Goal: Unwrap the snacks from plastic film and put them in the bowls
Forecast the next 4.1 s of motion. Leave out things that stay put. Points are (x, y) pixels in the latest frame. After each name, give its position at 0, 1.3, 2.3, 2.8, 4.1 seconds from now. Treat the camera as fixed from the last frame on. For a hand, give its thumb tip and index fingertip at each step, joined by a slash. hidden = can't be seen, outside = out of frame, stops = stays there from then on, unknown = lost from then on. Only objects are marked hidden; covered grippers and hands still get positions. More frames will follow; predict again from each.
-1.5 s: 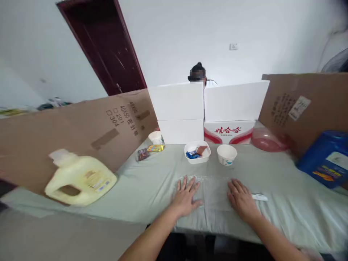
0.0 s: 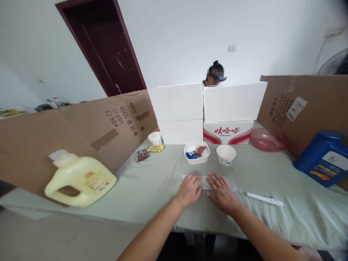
clear plastic film: (207, 182) (207, 187) (206, 189) (204, 187) hidden
left hand: (199, 188)/(200, 183) (200, 192)/(198, 189) (204, 186)/(199, 184) (200, 182)/(198, 181) (184, 169)/(186, 167)

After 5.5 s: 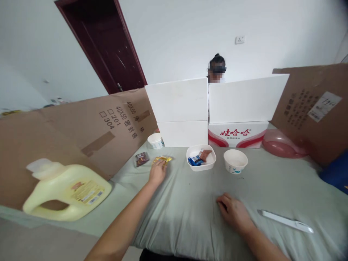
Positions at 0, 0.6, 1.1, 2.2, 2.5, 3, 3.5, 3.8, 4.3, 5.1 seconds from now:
bunch of yellow snack sticks: (163, 159) (218, 203) (222, 206) (222, 207) (222, 207) (217, 205) (222, 207) (222, 209) (221, 208) (220, 203)
clear plastic film: hidden (218, 202) (224, 206) (223, 208) (224, 209) (219, 205) (229, 210) (226, 210) (227, 211) (225, 201)
white utility knife: (286, 221) (286, 221) (286, 221) (250, 214) (264, 221) (299, 253) stops
left hand: (166, 167)/(167, 163) (205, 198)/(199, 196) (223, 222)/(229, 205) (219, 218)/(225, 207) (215, 209)/(219, 201) (214, 206)/(216, 196) (203, 200)/(204, 201) (203, 198)/(199, 194) (203, 210)/(204, 205) (211, 209)/(201, 187)
right hand: (221, 202)/(216, 204) (226, 199)/(221, 195) (239, 206)/(240, 198) (253, 210)/(241, 204) (265, 213)/(254, 207) (220, 204)/(218, 201) (255, 209)/(250, 201) (236, 212)/(227, 203) (228, 221)/(219, 214) (227, 214)/(233, 192)

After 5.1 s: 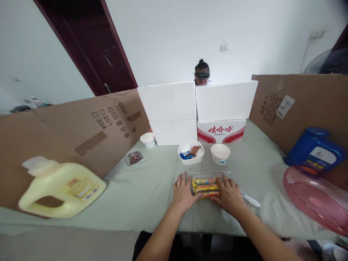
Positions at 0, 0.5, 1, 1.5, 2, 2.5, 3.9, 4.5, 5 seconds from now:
bunch of yellow snack sticks: (206, 187) (207, 188) (207, 188) (207, 188) (207, 188) (208, 190) (193, 149) stops
clear plastic film: (209, 182) (208, 182) (208, 184) (208, 202) (206, 202) (202, 199) (202, 199) (200, 200) (203, 205)
left hand: (200, 194)/(191, 177) (194, 181)/(193, 176) (193, 184)/(195, 186) (198, 208)/(200, 208) (204, 206)/(196, 176) (202, 199)/(208, 179) (190, 155)/(191, 144) (182, 242)/(187, 213) (176, 219)/(177, 222)
right hand: (213, 196)/(218, 179) (220, 180)/(219, 177) (220, 181)/(218, 182) (222, 208)/(219, 209) (209, 205)/(212, 177) (210, 204)/(212, 177) (209, 202)/(211, 180) (217, 212)/(213, 191) (236, 233)/(230, 234)

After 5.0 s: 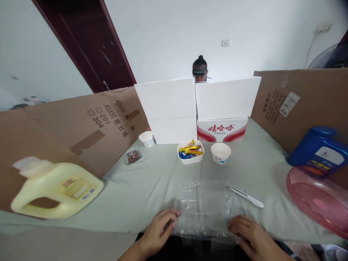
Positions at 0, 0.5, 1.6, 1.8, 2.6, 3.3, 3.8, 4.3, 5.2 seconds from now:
clear plastic film: (203, 208) (200, 195) (208, 210) (204, 211) (205, 207) (210, 205) (209, 206) (209, 206) (204, 209)
left hand: (174, 221)/(176, 224) (175, 193)/(174, 199) (204, 229)/(209, 204) (202, 229)/(206, 200) (174, 216)/(177, 218) (186, 191)/(185, 189) (205, 217)/(205, 193) (202, 218)/(203, 201) (215, 218)/(216, 221)

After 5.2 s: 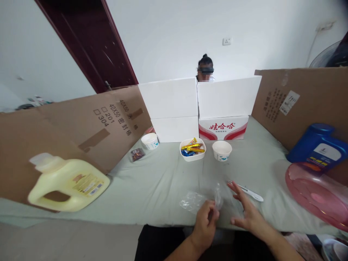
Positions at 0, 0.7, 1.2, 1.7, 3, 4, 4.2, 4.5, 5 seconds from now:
clear plastic film: (207, 201) (200, 199) (198, 200) (199, 199) (208, 192) (202, 196) (203, 200) (220, 146) hidden
left hand: (217, 211)/(218, 214) (198, 208)/(197, 210) (196, 205)/(197, 199) (198, 206)/(198, 198) (204, 205)/(206, 195) (205, 195)/(203, 195) (201, 192)/(202, 192) (202, 196)/(202, 192) (203, 197)/(203, 195)
right hand: (230, 217)/(233, 185) (208, 202)/(204, 191) (205, 203)/(200, 195) (206, 198)/(208, 197) (214, 202)/(209, 195) (209, 213)/(201, 201) (210, 200)/(204, 201) (227, 146)/(223, 144) (224, 152)/(222, 152)

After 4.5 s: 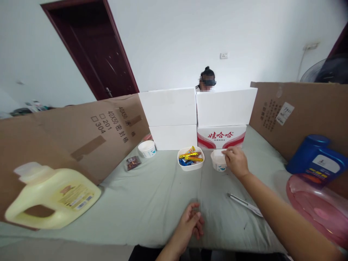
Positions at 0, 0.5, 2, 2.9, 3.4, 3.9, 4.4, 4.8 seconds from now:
white utility knife: (246, 205) (246, 205) (246, 205) (246, 205) (246, 205) (240, 199) (208, 198) (237, 201)
dark snack pack in plastic film: (132, 162) (132, 162) (132, 161) (203, 200) stops
left hand: (200, 210)/(200, 206) (201, 212)/(201, 209) (143, 165)/(141, 161) (196, 193)/(194, 190) (197, 206)/(199, 202) (202, 208)/(205, 206) stops
right hand: (226, 155)/(221, 153) (223, 162)/(221, 161) (216, 208)/(214, 209) (219, 203)/(216, 191) (220, 203)/(217, 196) (243, 202)/(239, 197) (216, 199)/(209, 199) (245, 204)/(236, 200)

